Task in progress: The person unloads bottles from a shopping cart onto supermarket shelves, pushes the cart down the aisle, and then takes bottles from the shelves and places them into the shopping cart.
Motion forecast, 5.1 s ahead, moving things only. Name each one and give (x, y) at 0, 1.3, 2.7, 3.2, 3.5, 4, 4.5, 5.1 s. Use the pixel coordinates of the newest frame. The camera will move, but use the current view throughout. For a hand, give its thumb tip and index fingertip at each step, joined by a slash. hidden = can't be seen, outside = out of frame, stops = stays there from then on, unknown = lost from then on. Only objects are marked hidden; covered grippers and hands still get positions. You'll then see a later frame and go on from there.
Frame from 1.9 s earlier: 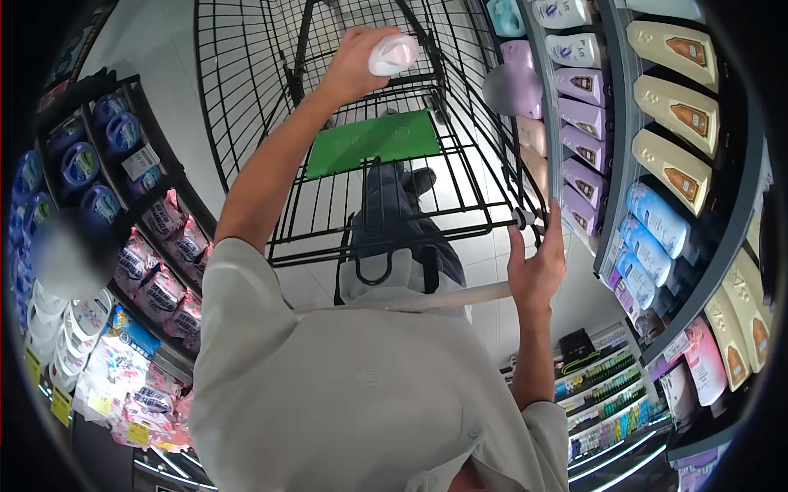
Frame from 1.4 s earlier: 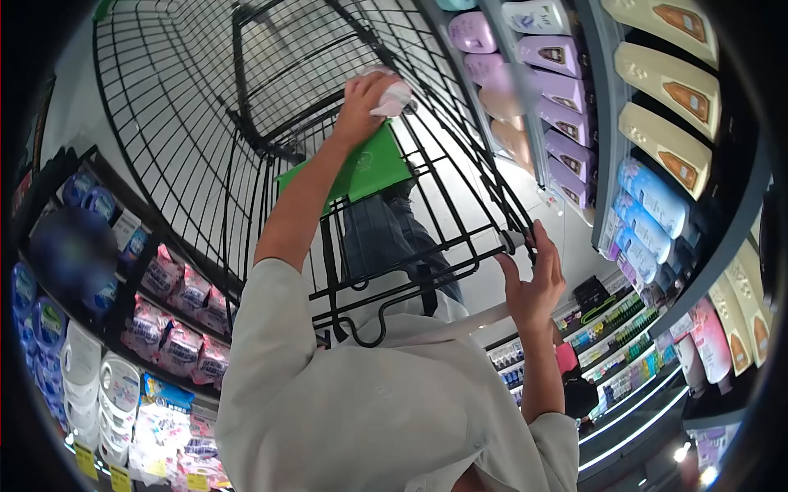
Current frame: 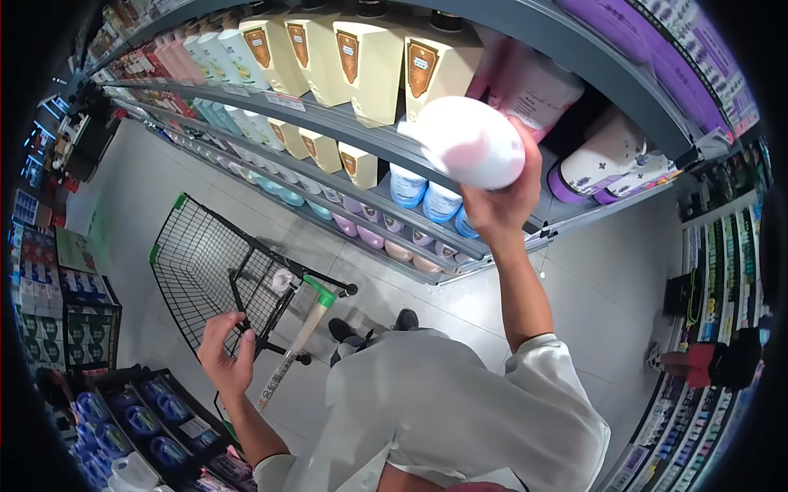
black wire shopping cart with green trim: (234, 283) (219, 289) (208, 254) (208, 254) (208, 254) (205, 284) (203, 258) (201, 262)
pink pump bottle: (470, 143) (265, 295) (252, 281) stops
cream faceted bottle with black pump: (437, 68) (437, 68) (407, 140) (169, 281) (189, 276) (230, 296) stops
left hand: (247, 329)/(231, 308) (268, 300)/(259, 287) (209, 262)/(191, 237) (171, 308)/(144, 268) (205, 282)/(174, 268) (240, 302)/(221, 288) (247, 310)/(229, 290) (202, 294)/(189, 273)
right hand: (443, 169)/(509, 118) (287, 300)/(277, 287) (404, 133)/(433, 90) (203, 299)/(165, 252) (257, 268)/(244, 238) (276, 259)/(269, 247) (277, 260)/(264, 246) (342, 65)/(374, 46)

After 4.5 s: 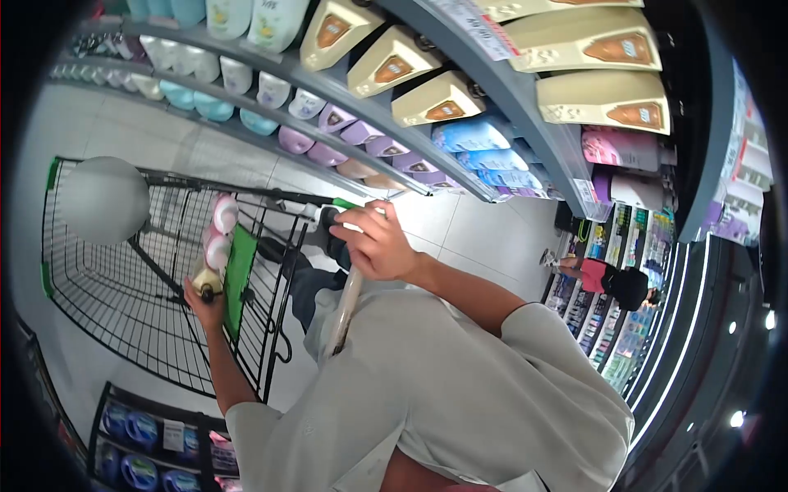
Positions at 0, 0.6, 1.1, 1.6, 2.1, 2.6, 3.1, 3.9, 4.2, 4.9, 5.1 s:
black wire shopping cart with green trim: (185, 271) (183, 279) (183, 279) (183, 279) (201, 302) (170, 272) (185, 277) (189, 267) (161, 268) (130, 285) (130, 285)
cream faceted bottle with black pump: (603, 102) (613, 98) (550, 231) (253, 410) (191, 309) (199, 310) (200, 316) (163, 309) stops
cream faceted bottle with black pump: (585, 43) (585, 43) (585, 43) (585, 43) (585, 43) (585, 43) (585, 43) (598, 46) (592, 102) (115, 323) (107, 241)
left hand: (218, 293)/(186, 276) (209, 330)/(172, 309) (460, 371)/(463, 390) (318, 450)/(228, 466) (198, 313)/(168, 325) (211, 307)/(181, 310) (218, 335)/(212, 339) (355, 291)/(334, 292) (331, 290)/(307, 291) (135, 329)/(78, 314) (123, 244)/(85, 237)
right hand: (358, 246)/(339, 233) (624, 106)/(626, 89) (605, 248)/(649, 243) (333, 422)/(253, 408) (328, 263)/(306, 238) (328, 258)/(311, 248) (414, 223)/(419, 210) (604, 48)/(616, 49) (560, 84)/(597, 83) (148, 338)/(96, 291) (191, 259)/(168, 221)

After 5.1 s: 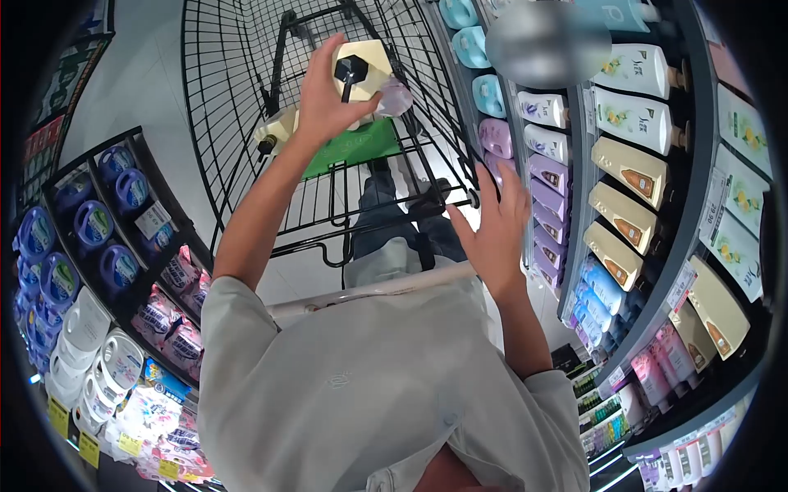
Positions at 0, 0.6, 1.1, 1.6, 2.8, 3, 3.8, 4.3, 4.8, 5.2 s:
black wire shopping cart with green trim: (326, 117) (357, 78) (383, 60) (453, 91) (453, 91) (453, 91) (453, 91) (350, 17) outside outside
cream faceted bottle with black pump: (361, 70) (392, 60) (392, 52) stops
cream faceted bottle with black pump: (718, 307) (718, 307) (718, 307) (720, 314) (668, 416) (662, 443) (342, 30) (366, 22) hidden hidden
left hand: (378, 96)/(343, 38) (409, 75)/(392, 42) (354, 73)/(350, 32) (337, 136)/(325, 67) (534, 403)/(547, 430) (548, 427)/(452, 456) (359, 67)/(343, 28) (365, 71)/(346, 27) (367, 142)/(374, 95) (385, 118)/(404, 69)
right hand: (456, 207)/(479, 166) (503, 217)/(507, 182) (524, 210)/(541, 177) (724, 314)/(719, 311) (627, 411)/(641, 437) (542, 382)/(586, 409) (510, 193)/(531, 166) (517, 165)/(531, 150) (514, 93)/(518, 84) (745, 261)/(749, 308)

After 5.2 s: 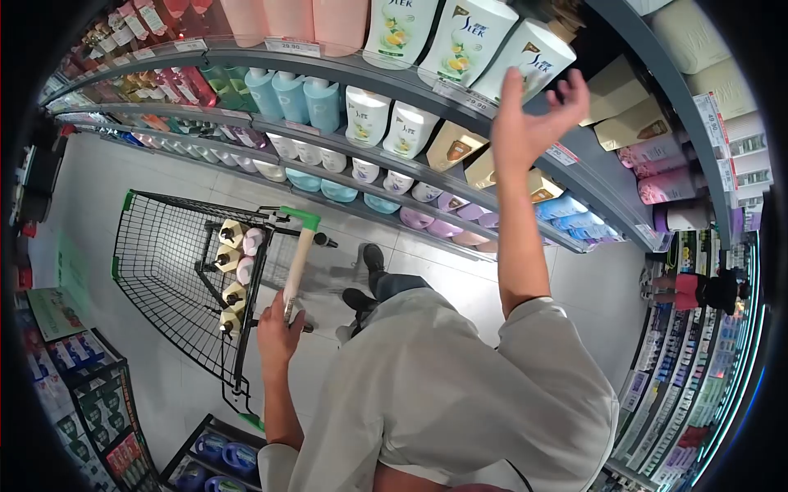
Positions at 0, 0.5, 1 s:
black wire shopping cart with green trim: (197, 277) (190, 255) (259, 113)
white Slek bottle with gold pump: (527, 61) (536, 70) (358, 202)
left hand: (301, 315)/(282, 290) (283, 292)/(265, 262) (385, 253)/(294, 193)
right hand: (498, 76)/(559, 70) (497, 73)/(546, 58) (393, 190)/(399, 123)

